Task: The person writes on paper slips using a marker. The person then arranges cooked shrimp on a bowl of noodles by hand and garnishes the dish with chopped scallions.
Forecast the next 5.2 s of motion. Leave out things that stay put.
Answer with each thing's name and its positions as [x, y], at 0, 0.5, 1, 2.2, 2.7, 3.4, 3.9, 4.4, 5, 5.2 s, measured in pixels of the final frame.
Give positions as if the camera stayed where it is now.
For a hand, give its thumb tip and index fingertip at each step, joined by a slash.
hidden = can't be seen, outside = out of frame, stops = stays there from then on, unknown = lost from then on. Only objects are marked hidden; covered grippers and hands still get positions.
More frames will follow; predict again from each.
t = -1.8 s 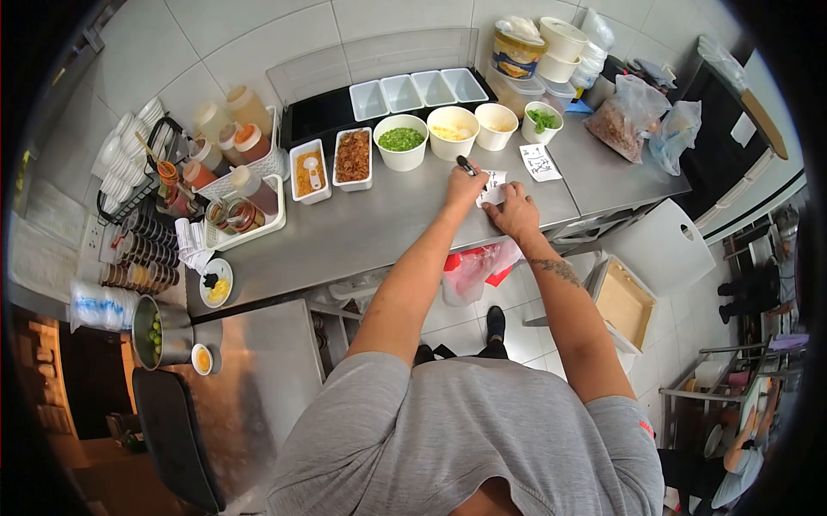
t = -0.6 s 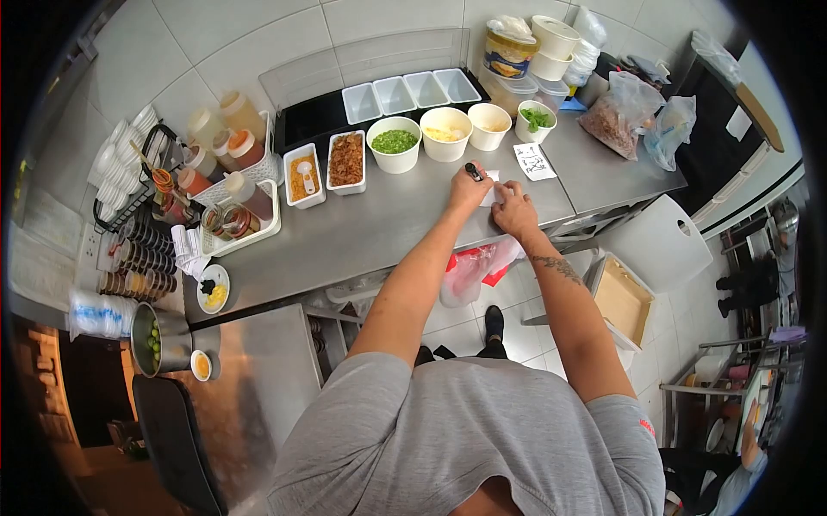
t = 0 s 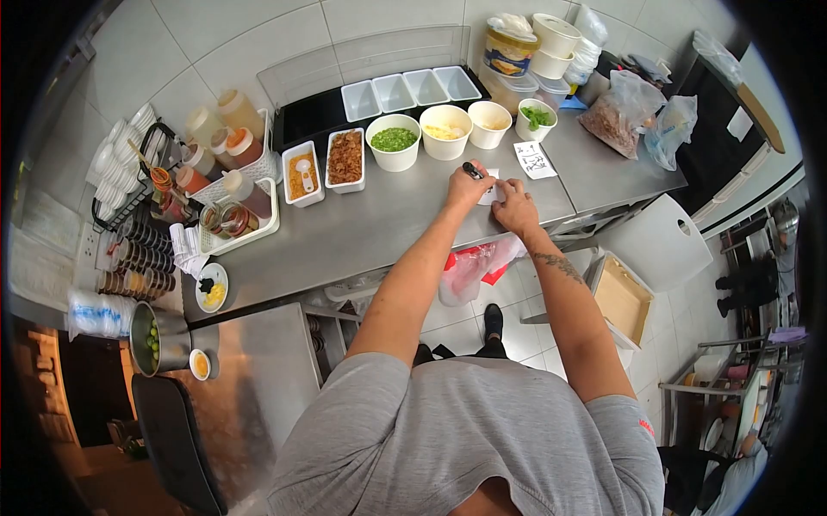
left hand: [492, 180]/[484, 179] [495, 183]/[487, 181] [482, 178]/[477, 177] [475, 186]/[470, 187] [477, 187]/[469, 187] [477, 187]/[471, 187] [487, 183]/[481, 182] [492, 188]/[485, 186] [495, 190]/[486, 187] [496, 176]/[487, 181]

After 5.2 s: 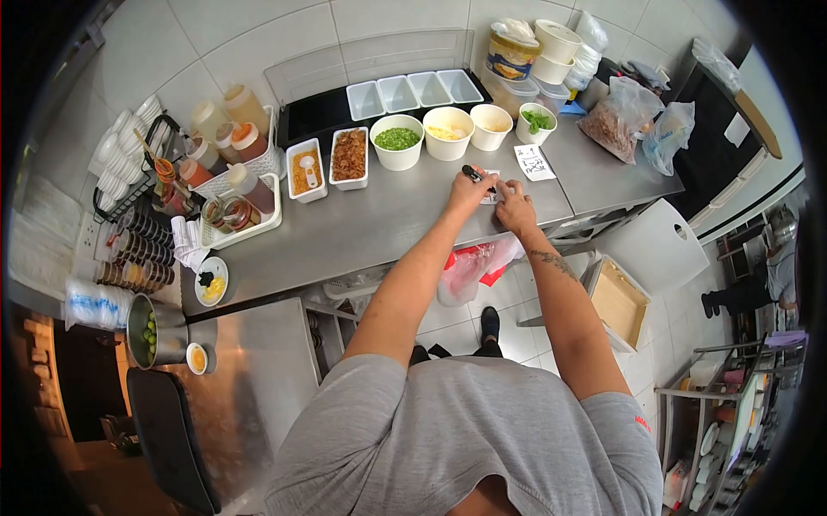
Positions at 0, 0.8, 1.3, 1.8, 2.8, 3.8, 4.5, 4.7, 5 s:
black marker: [473, 174] [455, 155] [455, 154] [443, 161] [546, 163] [532, 183] stops
white paper slip: [491, 187] [479, 169] [490, 176] [463, 167] [576, 157] [585, 145] [573, 147] stops
left hand: [497, 176]/[488, 181] [473, 150]/[470, 162] [468, 147]/[466, 158] [456, 140]/[456, 162] [554, 174]/[550, 159] [529, 183]/[530, 178] stops
right hand: [501, 205]/[500, 182] [475, 185]/[479, 152] [455, 176]/[468, 142] [465, 183]/[463, 151] [586, 161]/[584, 156] [583, 158]/[582, 148] [577, 153]/[597, 155] [576, 151]/[593, 154] [566, 156]/[583, 151]

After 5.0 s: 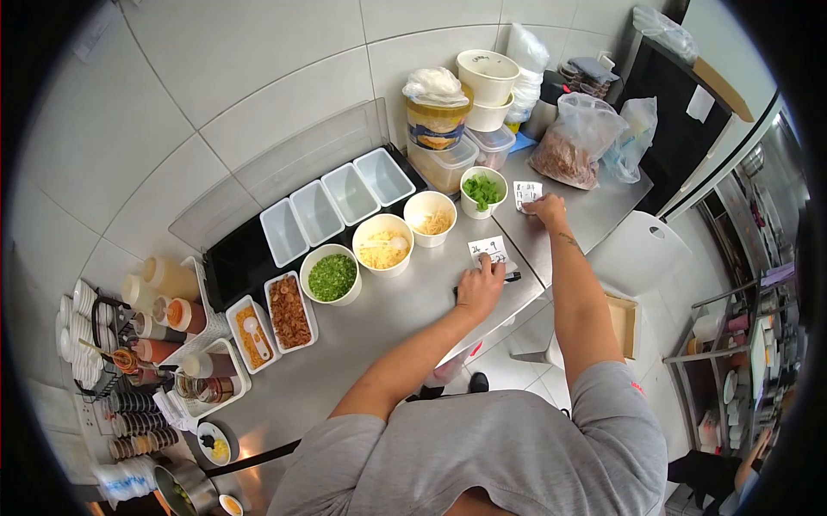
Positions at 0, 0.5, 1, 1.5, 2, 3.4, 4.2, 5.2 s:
black marker: [491, 283] [495, 281] [450, 379] outside outside outside stops
white paper slip: [527, 195] [531, 170] hidden hidden hidden hidden [570, 240] outside
white paper slip: [488, 253] [488, 259] [446, 403] outside outside hidden hidden hidden
left hand: [493, 276]/[493, 271] [497, 280]/[493, 272] [452, 386]/[444, 379] outside outside outside outside outside
right hand: [523, 213]/[541, 198] [544, 179]/[540, 168] [513, 169]/[529, 159] outside outside outside [524, 303]/[521, 295] [510, 210]/[507, 203]

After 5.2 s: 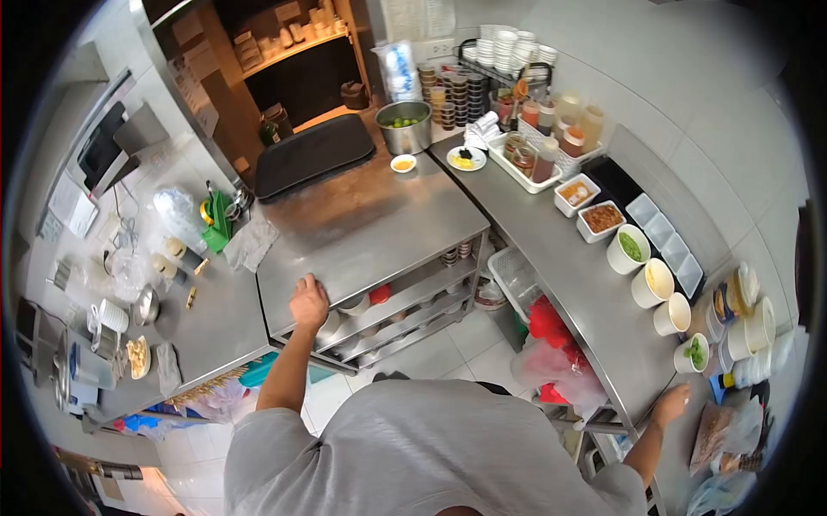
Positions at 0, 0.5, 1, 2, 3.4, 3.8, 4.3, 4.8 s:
white paper slip: [503, 330] [364, 267] [274, 222] [271, 194] [274, 197] [276, 196] [276, 197] [275, 205]
left hand: [319, 286]/[312, 281] [343, 244]/[346, 244] [284, 226]/[283, 229] [280, 197]/[277, 200] [276, 193]/[280, 199] [277, 191]/[282, 201] [287, 206]/[284, 201] [282, 198]/[285, 205]
right hand: [680, 389]/[684, 386] [383, 260]/[389, 266] [293, 204]/[297, 219] [290, 192]/[292, 197] [290, 191]/[297, 194] [290, 190]/[299, 194] [291, 189]/[301, 194] [286, 195]/[295, 200]

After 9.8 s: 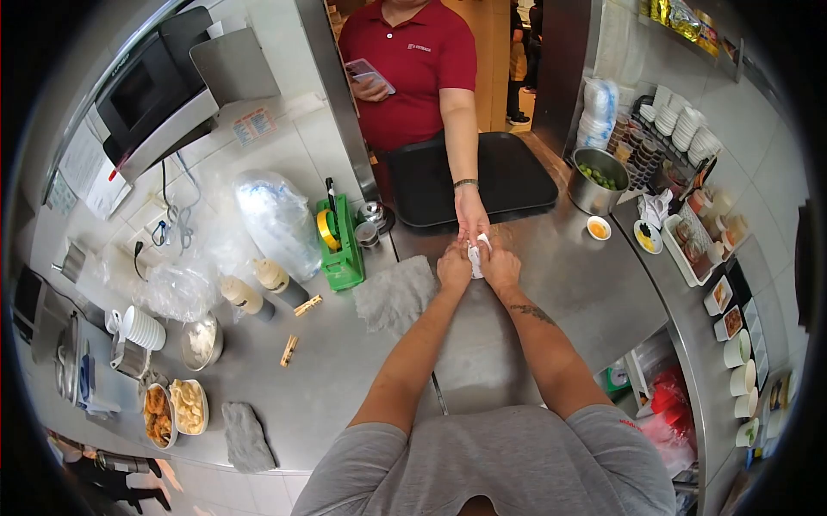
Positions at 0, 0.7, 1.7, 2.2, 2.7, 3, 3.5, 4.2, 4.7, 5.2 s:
white paper slip: [478, 255] [421, 50] stops
left hand: [466, 243]/[460, 249] [469, 251]/[464, 249] [472, 254]/[466, 250] [470, 255]/[466, 250] [470, 241]/[464, 243] [470, 229]/[465, 236] [472, 210]/[475, 219] [478, 207]/[486, 215] stops
right hand: [482, 244]/[493, 245] [479, 249]/[488, 252] [480, 251]/[488, 251] [480, 251]/[486, 251] [474, 238]/[480, 239] [481, 217]/[477, 219] [479, 214]/[470, 217] stops

